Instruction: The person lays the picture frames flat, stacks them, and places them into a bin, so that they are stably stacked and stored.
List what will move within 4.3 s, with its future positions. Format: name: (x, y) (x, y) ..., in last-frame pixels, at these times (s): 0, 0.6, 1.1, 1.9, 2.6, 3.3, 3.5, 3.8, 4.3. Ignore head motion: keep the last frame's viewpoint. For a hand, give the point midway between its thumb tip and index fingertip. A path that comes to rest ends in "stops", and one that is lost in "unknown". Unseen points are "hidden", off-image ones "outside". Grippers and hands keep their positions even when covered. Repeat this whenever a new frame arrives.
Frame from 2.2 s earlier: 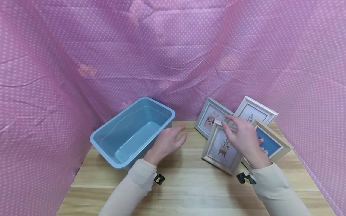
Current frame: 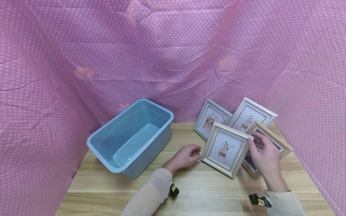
cream picture frame with plant print: (225, 150) (225, 150) (225, 150) (224, 151) (224, 151) (218, 151) (214, 151) (211, 151) (205, 151)
left hand: (199, 152) (201, 154) (201, 154) (200, 156) (199, 158) (193, 156) (192, 155) (190, 155) (188, 154)
right hand: (248, 135) (247, 137) (247, 137) (247, 138) (247, 137) (239, 133) (236, 132) (231, 132) (224, 131)

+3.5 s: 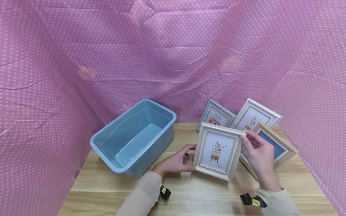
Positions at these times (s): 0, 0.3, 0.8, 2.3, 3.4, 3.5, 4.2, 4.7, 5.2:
cream picture frame with plant print: (217, 152) (214, 152) (208, 152) (202, 152) stops
left hand: (194, 156) (193, 155) (191, 155) (185, 160) (180, 169) (180, 169) (176, 164) (174, 160) (173, 158)
right hand: (240, 133) (234, 133) (228, 132) (221, 131) (221, 131) (221, 131) (224, 133) (226, 137) (228, 140)

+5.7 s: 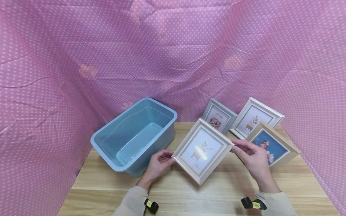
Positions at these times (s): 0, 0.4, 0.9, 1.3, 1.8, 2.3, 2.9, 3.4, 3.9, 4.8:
cream picture frame with plant print: (202, 151) (201, 152) (201, 153) (201, 153) (200, 154) (201, 157) (201, 159) (202, 161) (204, 163) (204, 163)
left hand: (172, 157) (171, 154) (170, 152) (169, 151) (169, 150) (171, 149) (172, 147) (174, 148) (177, 149) (179, 149)
right hand: (230, 144) (231, 149) (230, 153) (231, 155) (230, 159) (230, 165) (228, 170) (226, 173) (226, 176) (227, 177)

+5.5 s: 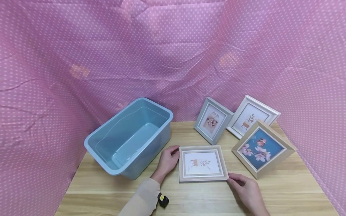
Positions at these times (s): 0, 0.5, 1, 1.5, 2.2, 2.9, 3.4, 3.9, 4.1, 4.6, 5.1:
left hand: (177, 148) (175, 147) (176, 144) (177, 142) (182, 139) (185, 138) (187, 137) (190, 135) stops
right hand: (225, 177) (228, 169) (228, 157) (230, 147) (231, 134) (231, 124) (231, 119) (230, 114) stops

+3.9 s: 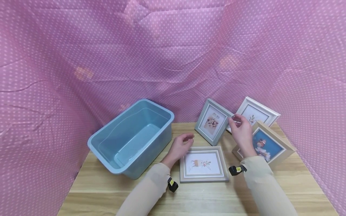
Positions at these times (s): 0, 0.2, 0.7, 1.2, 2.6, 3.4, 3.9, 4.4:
grey-green picture frame with flower print: (212, 122) (212, 122) (213, 123) (214, 121) (214, 124) (211, 129) (209, 133) (207, 135)

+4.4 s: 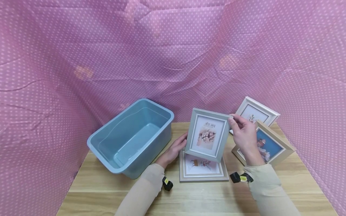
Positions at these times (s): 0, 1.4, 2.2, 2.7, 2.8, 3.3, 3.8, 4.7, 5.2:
left hand: (185, 135) (186, 137) (185, 146) (178, 145) (178, 146) (177, 145) (173, 141) (171, 139) (170, 138)
right hand: (227, 116) (227, 116) (229, 115) (227, 117) (227, 117) (229, 121) (229, 124) (232, 131) (233, 137)

